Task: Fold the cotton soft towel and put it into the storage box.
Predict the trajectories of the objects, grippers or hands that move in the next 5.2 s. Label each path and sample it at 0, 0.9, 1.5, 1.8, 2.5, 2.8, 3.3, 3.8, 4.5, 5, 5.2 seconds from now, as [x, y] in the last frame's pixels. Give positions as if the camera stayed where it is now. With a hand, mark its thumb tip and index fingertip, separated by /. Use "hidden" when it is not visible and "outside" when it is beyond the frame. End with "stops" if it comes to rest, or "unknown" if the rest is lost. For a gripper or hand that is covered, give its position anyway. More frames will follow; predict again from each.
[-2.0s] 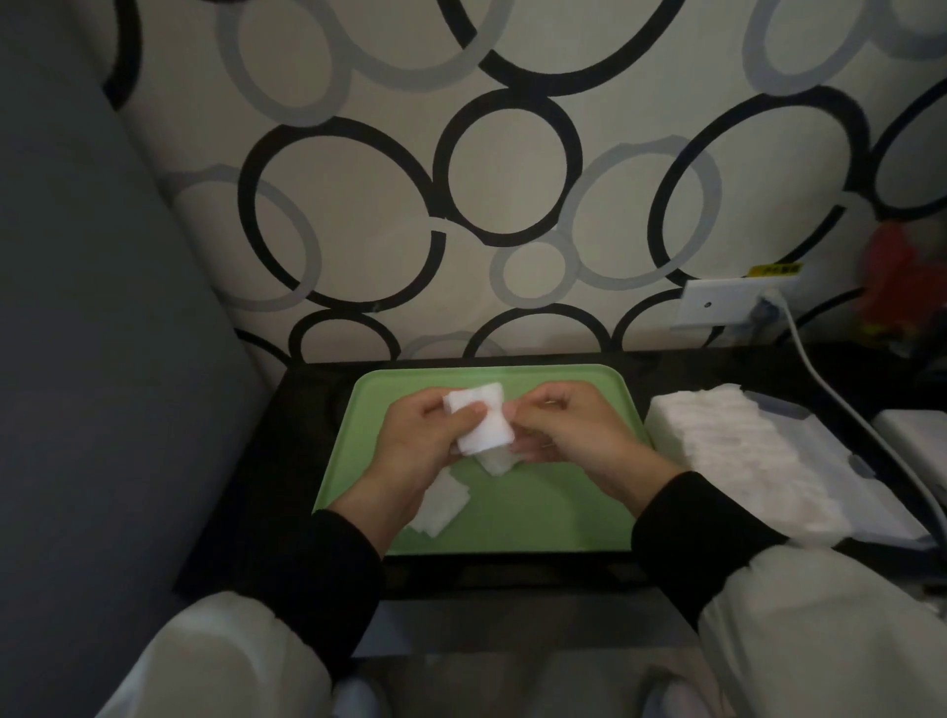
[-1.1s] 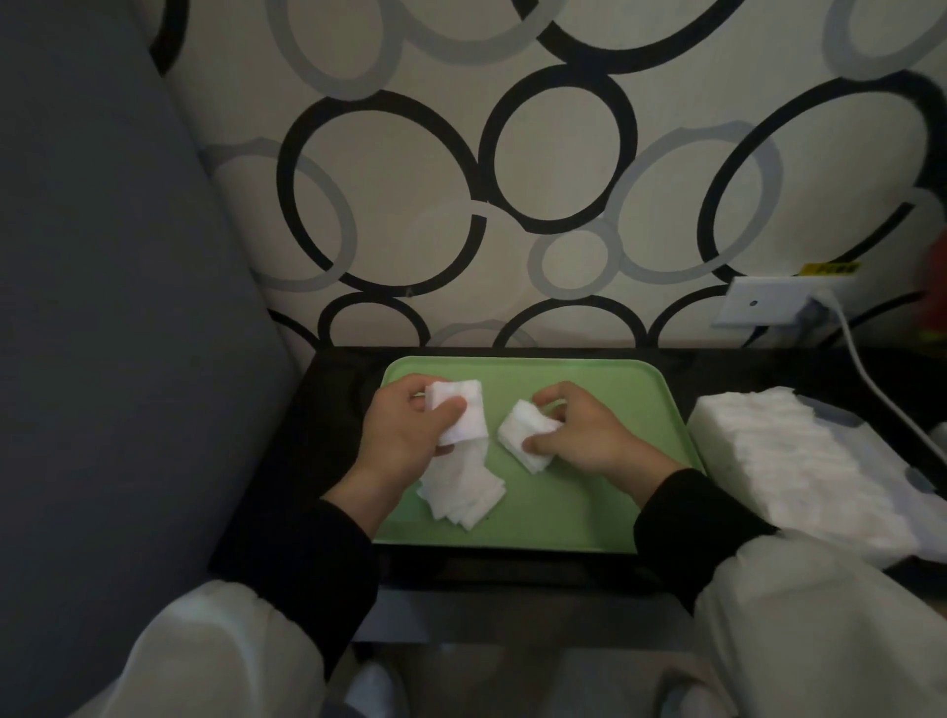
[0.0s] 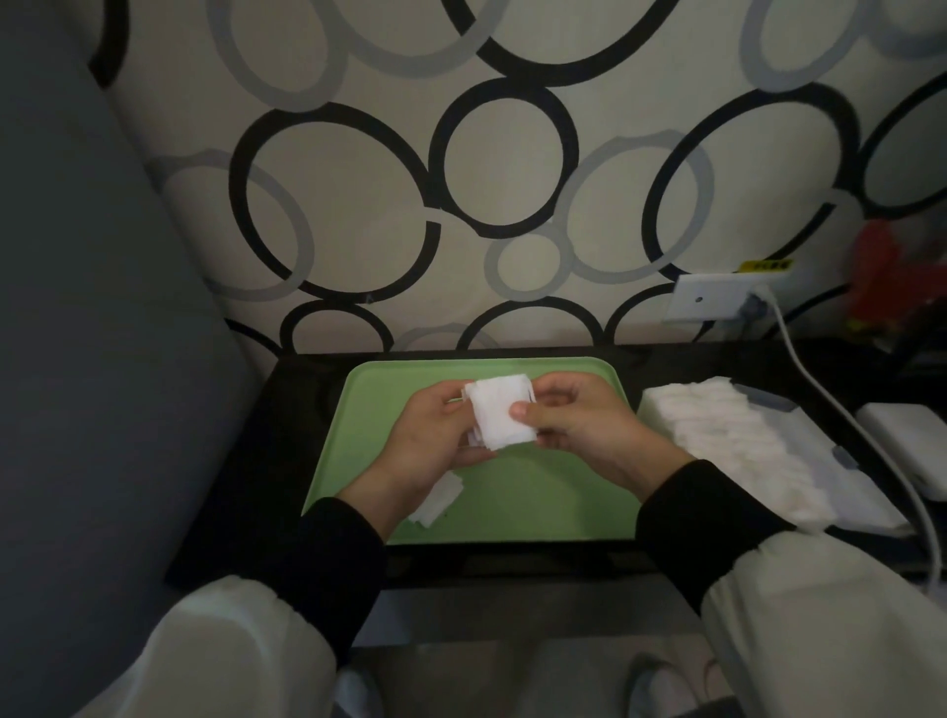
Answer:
stack of white cotton pads: [499, 413] [716, 436] [803, 431] [816, 432] [790, 439] [761, 486] [738, 505] hidden hidden hidden hidden
left hand: [490, 402]/[499, 390] [691, 447]/[671, 433] [747, 516]/[698, 381] [734, 516]/[713, 385] [725, 517]/[718, 382] [716, 512]/[716, 383] [710, 495]/[712, 384] [707, 499]/[709, 384] [704, 471]/[690, 392] [524, 459]/[527, 448] [409, 445]/[434, 445]
right hand: [510, 415]/[516, 403] [714, 445]/[714, 425] [807, 433]/[803, 414] [819, 436]/[818, 419] [798, 455]/[786, 436] [779, 498]/[762, 468] [763, 499]/[737, 482] [744, 499]/[722, 482] [741, 496]/[745, 509] [600, 472]/[593, 482] [539, 472]/[530, 485]

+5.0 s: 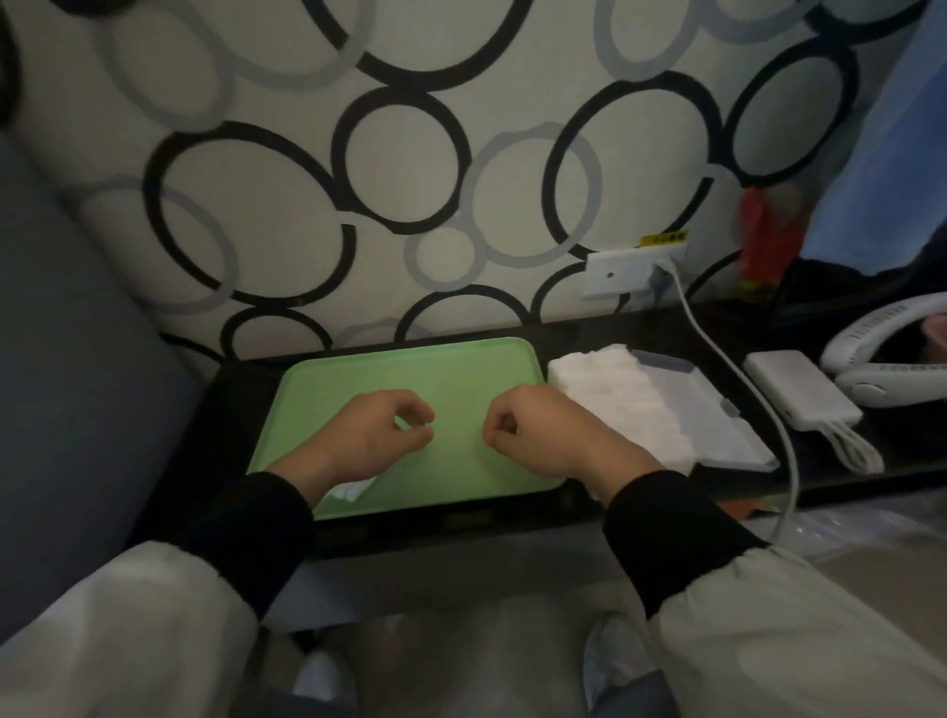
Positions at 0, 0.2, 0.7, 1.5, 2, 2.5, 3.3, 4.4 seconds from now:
stack of white cotton pads: hidden hidden [343, 451] [331, 438] [308, 429] [317, 422] [338, 413] [304, 424]
white cotton pad: hidden hidden hidden hidden [347, 452] [344, 372] [337, 410] hidden
left hand: [430, 431]/[433, 421] [326, 430]/[348, 427] [336, 479]/[315, 415] [326, 433]/[321, 409] [300, 426]/[304, 409] [314, 415]/[317, 404] [333, 395]/[345, 396] [301, 418]/[292, 402]
right hand: [490, 434]/[487, 444] [438, 440]/[433, 453] [371, 451]/[369, 446] [375, 438]/[374, 451] [343, 464]/[355, 464] [350, 389]/[355, 381] [345, 415]/[360, 411] [359, 405]/[358, 398]

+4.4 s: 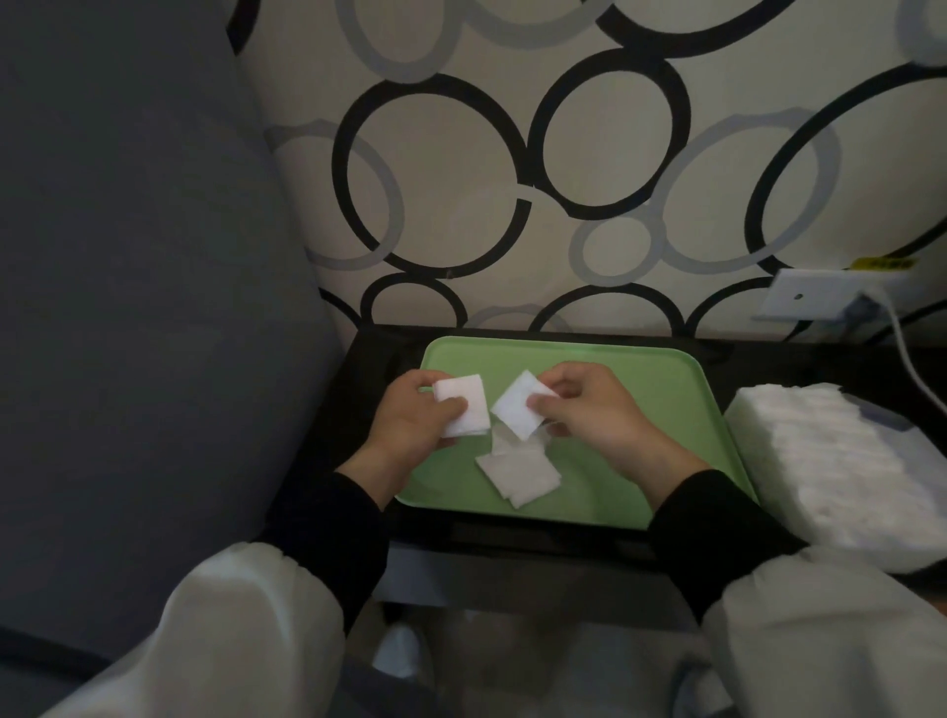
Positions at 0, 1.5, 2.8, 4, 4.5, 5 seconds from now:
stack of white cotton pads: [462, 406] [460, 406] [536, 445] [561, 453] [566, 457] [561, 442]
white cotton pad: [516, 441] [516, 435] [582, 426] [569, 435] [577, 438] [597, 402]
left hand: [463, 400]/[453, 381] [458, 398]/[462, 388] [540, 439]/[537, 435] [545, 442]/[569, 442] [545, 444]/[567, 449] [552, 450]/[563, 428]
right hand: [531, 399]/[531, 392] [508, 439]/[532, 421] [593, 416]/[592, 406] [572, 426]/[573, 388] [573, 436]/[574, 398] [605, 384]/[606, 368]

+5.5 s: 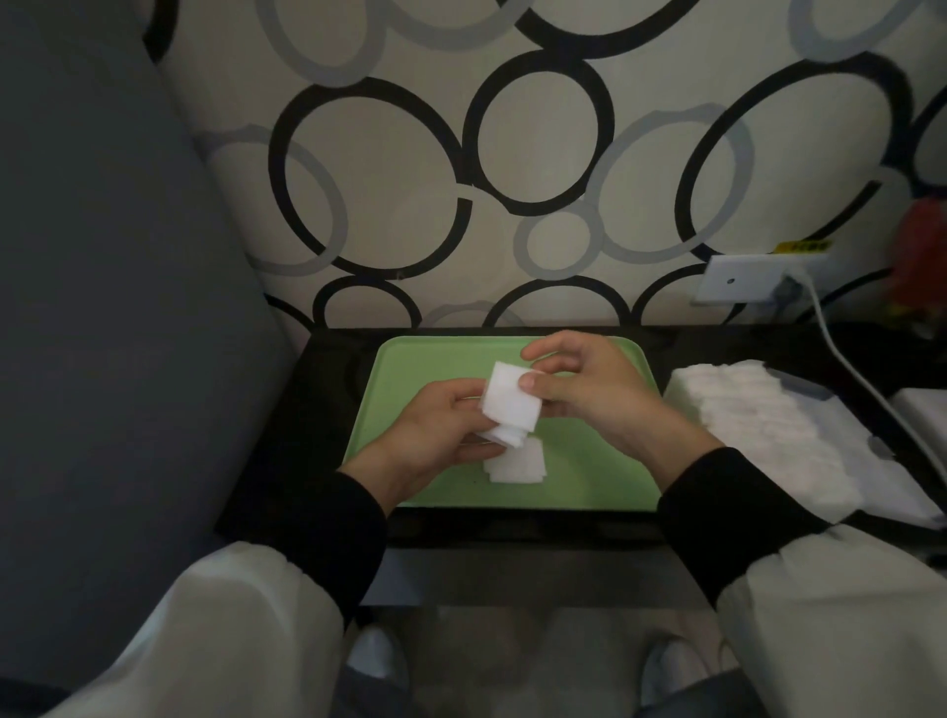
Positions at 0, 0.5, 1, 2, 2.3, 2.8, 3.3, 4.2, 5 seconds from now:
stack of white cotton pads: [506, 426] [516, 410] [550, 414] [883, 416] [902, 417] [890, 416] [902, 417] [829, 484] hidden
left hand: [498, 421]/[513, 392] [499, 388]/[523, 390] [549, 423]/[535, 392] [783, 498]/[736, 374] [854, 509]/[821, 376] [823, 489]/[787, 372] [813, 502]/[799, 374] [802, 473]/[787, 394] [803, 479]/[793, 381]
right hand: [520, 384]/[522, 360] [518, 388]/[527, 366] [548, 401]/[551, 396] [883, 417]/[874, 398] [898, 416]/[892, 399] [887, 413]/[880, 394] [904, 418]/[893, 402] [837, 478]/[814, 476] [852, 493]/[806, 490]

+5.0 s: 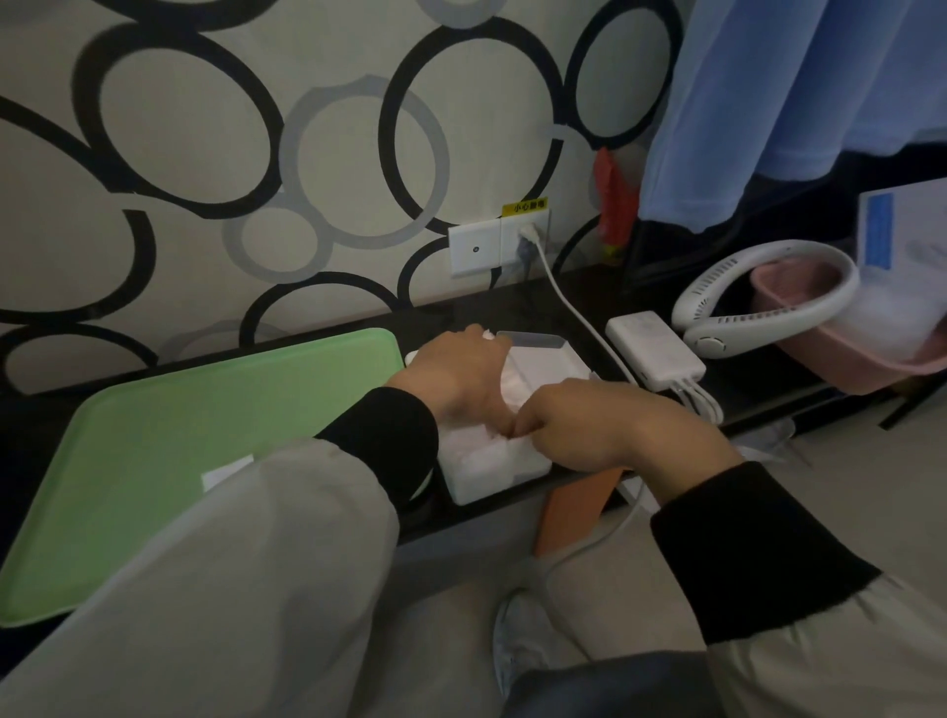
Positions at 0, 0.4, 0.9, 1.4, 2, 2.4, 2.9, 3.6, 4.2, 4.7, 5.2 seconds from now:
white cotton pad: [226, 472] [226, 472] [226, 472] [226, 472] [226, 472] [226, 472] [218, 483] [152, 455] [198, 462] [206, 462] [245, 464]
white cotton pad: [251, 494] [251, 494] [251, 494] [251, 494] [251, 494] [251, 494] [253, 495] [243, 445] [239, 446] [239, 465] hidden
left hand: [518, 430]/[509, 338] [521, 415]/[511, 336] [483, 457]/[475, 453] [480, 454]/[474, 449] [440, 455]/[426, 436] [204, 502]/[225, 460] [231, 509]/[235, 437] [179, 457]/[170, 434] [215, 458]/[205, 447] [228, 457]/[212, 443] [271, 460]/[249, 437]
right hand: [534, 437]/[514, 442] [529, 459]/[502, 444] [522, 443]/[515, 464] [519, 425]/[498, 435] [434, 394]/[419, 405] [331, 453]/[310, 458] [253, 517]/[253, 458] [250, 441]/[244, 435] [235, 452]/[234, 438] [234, 444]/[224, 449] [237, 458]/[253, 445]

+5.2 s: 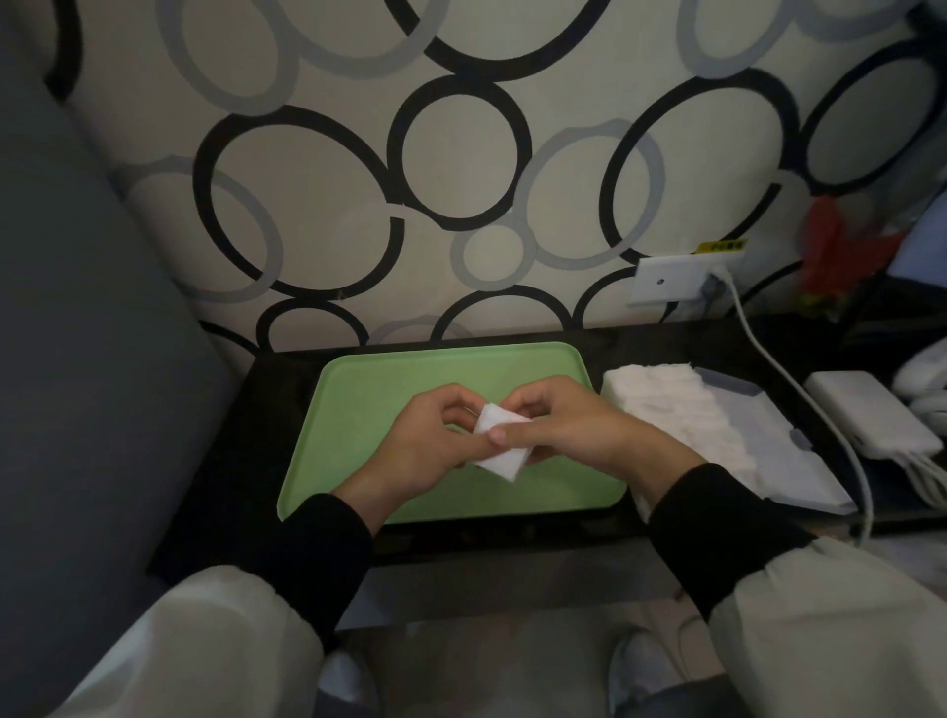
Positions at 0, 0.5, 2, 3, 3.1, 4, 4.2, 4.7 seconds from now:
white cotton pad: [502, 441] [687, 378] [757, 469] hidden hidden hidden hidden hidden
left hand: [508, 442]/[488, 419] [628, 419]/[611, 402] [727, 474]/[703, 379] [714, 469]/[694, 369] [716, 471]/[696, 369] [739, 477]/[697, 370] [736, 477]/[700, 368] [652, 381]/[634, 352]
right hand: [489, 435]/[492, 427] [681, 383]/[674, 370] [756, 473]/[740, 463] [719, 502]/[705, 481] [720, 501]/[712, 486] [754, 502]/[723, 487] [757, 486]/[722, 484] [789, 490]/[820, 511]

